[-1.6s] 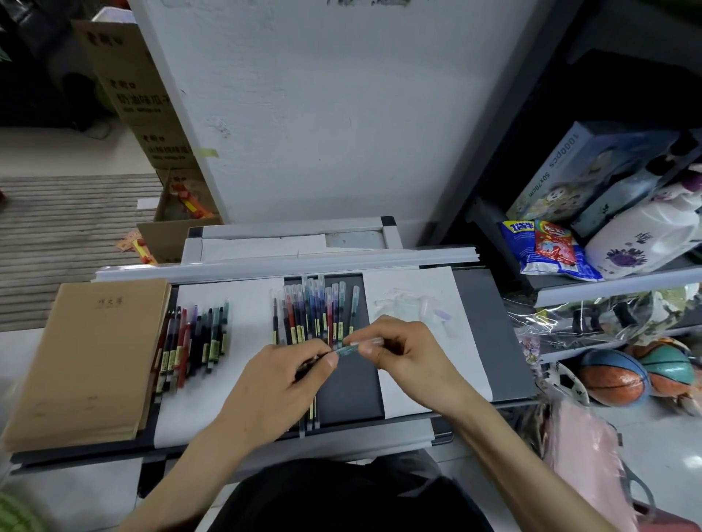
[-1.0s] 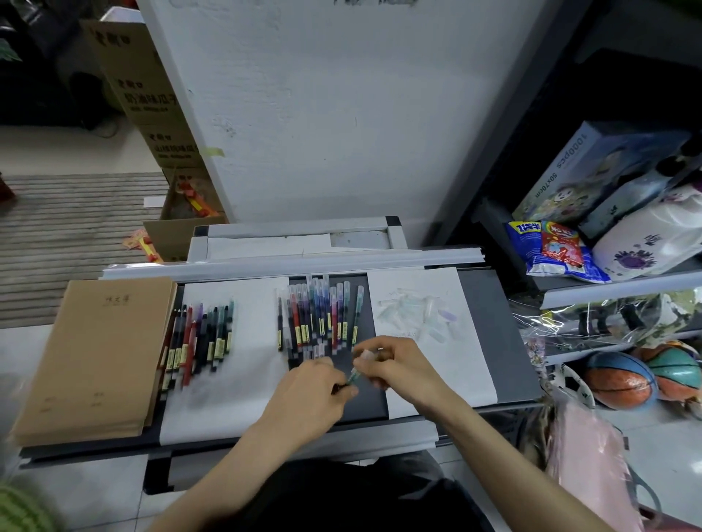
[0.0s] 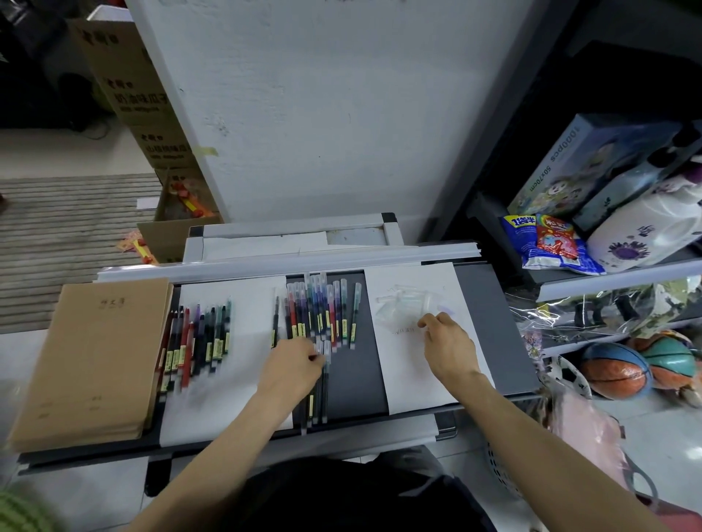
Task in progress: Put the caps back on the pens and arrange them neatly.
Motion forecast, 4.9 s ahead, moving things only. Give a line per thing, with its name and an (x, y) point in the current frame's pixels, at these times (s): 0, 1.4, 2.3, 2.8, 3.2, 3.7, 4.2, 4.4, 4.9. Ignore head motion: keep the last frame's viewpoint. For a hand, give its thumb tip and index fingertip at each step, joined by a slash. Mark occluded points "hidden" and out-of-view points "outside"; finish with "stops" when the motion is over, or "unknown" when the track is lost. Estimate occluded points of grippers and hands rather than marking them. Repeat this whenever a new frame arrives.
green gel pen: (227, 328) (264, 336) (327, 356) (339, 366) (340, 381) (330, 385) stops
clear pen cap: (423, 325) (401, 327) (351, 325) (357, 325) (346, 346) (330, 350) stops
clear pen cap: hidden hidden hidden hidden hidden hidden (427, 328) (412, 331) (367, 336)
left hand: (315, 353)/(306, 372) (273, 332)/(273, 343) (327, 347)/(330, 378) (347, 353)/(351, 370) (342, 367)/(336, 385) (333, 367)/(319, 376) (338, 364)/(320, 373) (329, 346)/(310, 366) (243, 336)/(235, 337)
right hand: (440, 336)/(426, 323) (400, 333)/(396, 317) (352, 328)/(345, 312) (356, 331)/(346, 316) (354, 344)/(351, 331) (438, 349)/(432, 329) (442, 344)/(428, 328) (416, 336)/(405, 327) (367, 335)/(363, 335)

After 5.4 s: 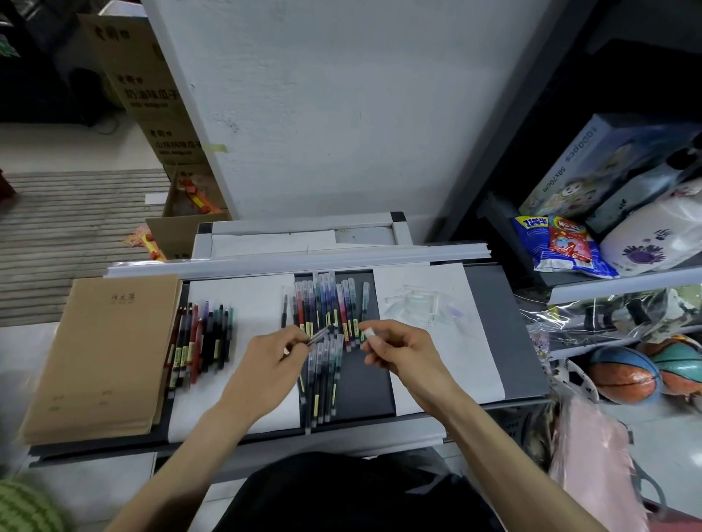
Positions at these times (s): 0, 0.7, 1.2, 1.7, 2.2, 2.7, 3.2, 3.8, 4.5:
black gel pen: (298, 347) (319, 363) (327, 377) (341, 367) (363, 378) stops
teal gel pen: hidden hidden hidden hidden (232, 320) (232, 320) (232, 320) (230, 321) (325, 340)
clear pen cap: (369, 333) (360, 332) (350, 335) (369, 334) (367, 346) (375, 348) stops
clear pen cap: hidden hidden hidden hidden hidden hidden hidden (447, 310) (387, 327)
left hand: (300, 345)/(311, 356) (329, 355)/(340, 369) (337, 368)/(343, 382) (332, 366)/(330, 386) (281, 325)/(268, 318) (285, 343)/(274, 328) (283, 323)/(278, 313) (229, 332)/(222, 339) (340, 338)/(340, 354)
right hand: (372, 338)/(362, 328) (362, 331)/(350, 321) (350, 339)/(334, 330) (353, 342)/(352, 349) (353, 354)/(373, 373) (389, 337)/(397, 349) (452, 324)/(451, 308) (450, 314)/(448, 312) (392, 320)/(383, 318)

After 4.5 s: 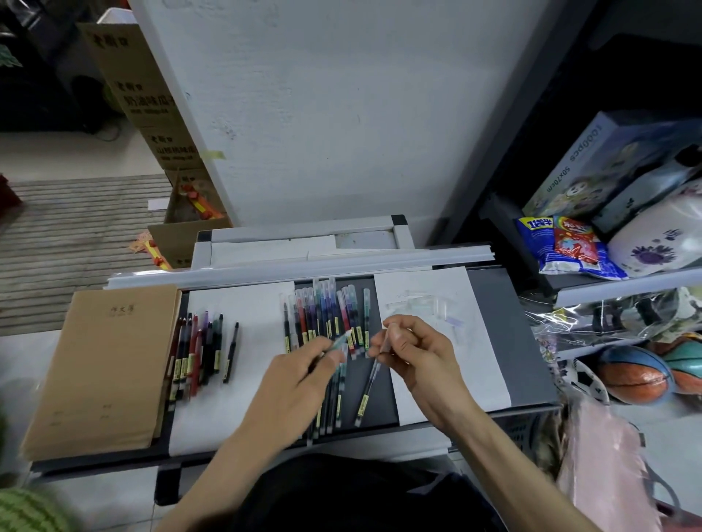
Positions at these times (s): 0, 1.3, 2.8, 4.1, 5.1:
teal gel pen: (322, 355) (299, 376) (295, 394) stops
black gel pen: (230, 352) (230, 352) (240, 347) (334, 376) (354, 388)
clear pen cap: (387, 338) (317, 352) (285, 362) stops
clear pen cap: hidden hidden (392, 346) (359, 337) (352, 352)
left hand: (338, 351)/(339, 368) (314, 364)/(320, 371) (241, 345)/(238, 350) (341, 359)/(351, 381) (356, 367)/(347, 387)
right hand: (392, 331)/(383, 329) (376, 349)/(376, 338) (395, 343)/(392, 334) (362, 335)/(356, 325) (423, 338)/(422, 322)

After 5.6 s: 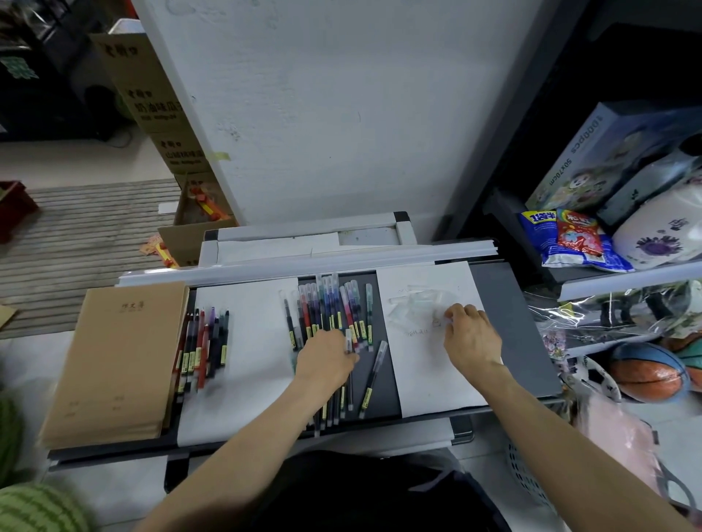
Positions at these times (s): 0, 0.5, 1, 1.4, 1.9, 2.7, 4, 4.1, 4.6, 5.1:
black gel pen: hidden hidden hidden (225, 333) (304, 358) (334, 373) (371, 291) (371, 292) (364, 298) (362, 299)
clear pen cap: (449, 318) (427, 320) (390, 347) (385, 357) (386, 341) (369, 342) (368, 277) (369, 277) (360, 277) (359, 277)
clear pen cap: hidden hidden hidden hidden hidden hidden hidden (438, 318) (440, 319) (402, 328)
left hand: (355, 353)/(339, 361) (317, 334)/(304, 354) (228, 338)/(222, 341) (226, 342)/(219, 345) (310, 366)/(313, 380) (344, 367)/(353, 394) (360, 305)/(363, 300) (361, 306)/(363, 302) (364, 297)/(351, 311) (247, 338)/(240, 343)
right hand: (457, 325)/(453, 317) (427, 323)/(419, 314) (389, 341)/(385, 335) (383, 349)/(377, 346) (387, 338)/(381, 330) (372, 335)/(368, 329) (442, 327)/(441, 318) (440, 324)/(442, 320) (436, 331)/(436, 311) (404, 332)/(396, 321)

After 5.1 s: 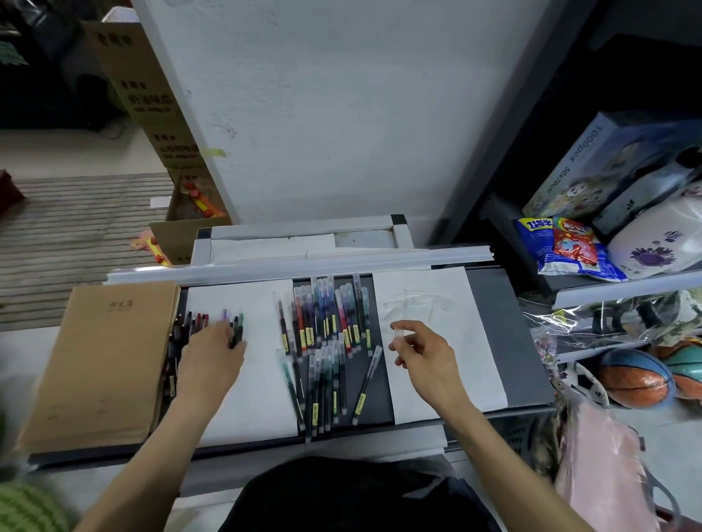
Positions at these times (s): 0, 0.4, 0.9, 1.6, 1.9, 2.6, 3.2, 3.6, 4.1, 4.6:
black gel pen: hidden (224, 344) (305, 353) (325, 365) (357, 365) (346, 371) (346, 384) stops
green gel pen: hidden hidden hidden hidden hidden hidden hidden (233, 335) (252, 331) (332, 367)
clear pen cap: (398, 335) (391, 350) (375, 328) (367, 331) (382, 321) (344, 336) (343, 343) hidden hidden hidden
clear pen cap: hidden hidden hidden hidden hidden (432, 318) (423, 340) (378, 339) (379, 340) (372, 333)
left hand: (240, 341)/(232, 346) (223, 353)/(217, 369) (325, 350)/(333, 363) (338, 350)/(348, 378) (371, 348)/(383, 368) (356, 351)/(338, 362) (259, 332)/(250, 335) (231, 343)/(221, 353) (259, 330)/(257, 343) (336, 359)/(350, 381)
right hand: (400, 338)/(392, 327) (383, 347)/(382, 347) (376, 325)/(368, 316) (368, 332)/(360, 318) (382, 327)/(373, 306) (438, 327)/(437, 323) (410, 337)/(407, 327) (383, 340)/(370, 330) (380, 336)/(368, 339) (380, 326)/(363, 319)

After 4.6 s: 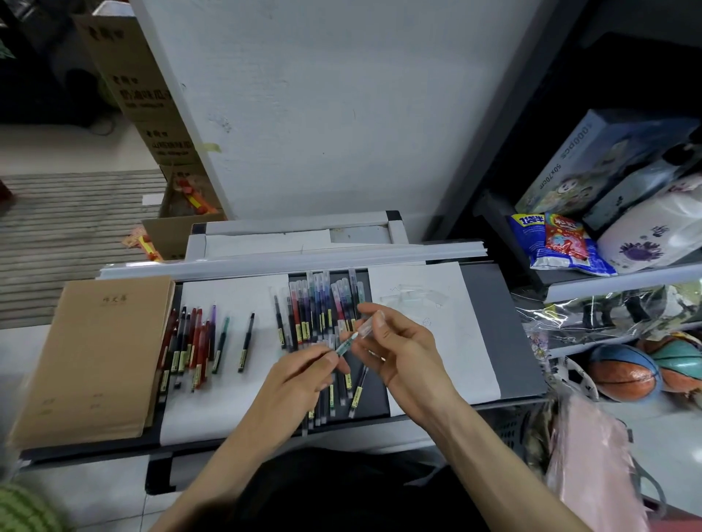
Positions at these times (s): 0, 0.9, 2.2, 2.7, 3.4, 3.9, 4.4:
green gel pen: (329, 358) (322, 348) (291, 371) stops
black gel pen: (246, 342) (246, 342) (245, 339) (293, 352) (315, 371) (328, 366) (274, 318)
clear pen cap: (369, 325) (345, 319) (277, 347) hidden hidden hidden hidden
clear pen cap: hidden hidden (400, 346) (378, 345) (365, 356) (369, 351) (276, 300)
left hand: (333, 350)/(346, 372) (327, 344)/(342, 356) (249, 343)/(235, 336) (299, 351)/(310, 352) (322, 365)/(333, 370) (342, 359)/(348, 375) (281, 311)/(278, 330)
right hand: (376, 318)/(359, 310) (368, 317)/(357, 321) (399, 345)/(396, 324) (372, 347)/(365, 342) (359, 359)/(349, 355) (360, 353)/(351, 348) (425, 331)/(429, 313)

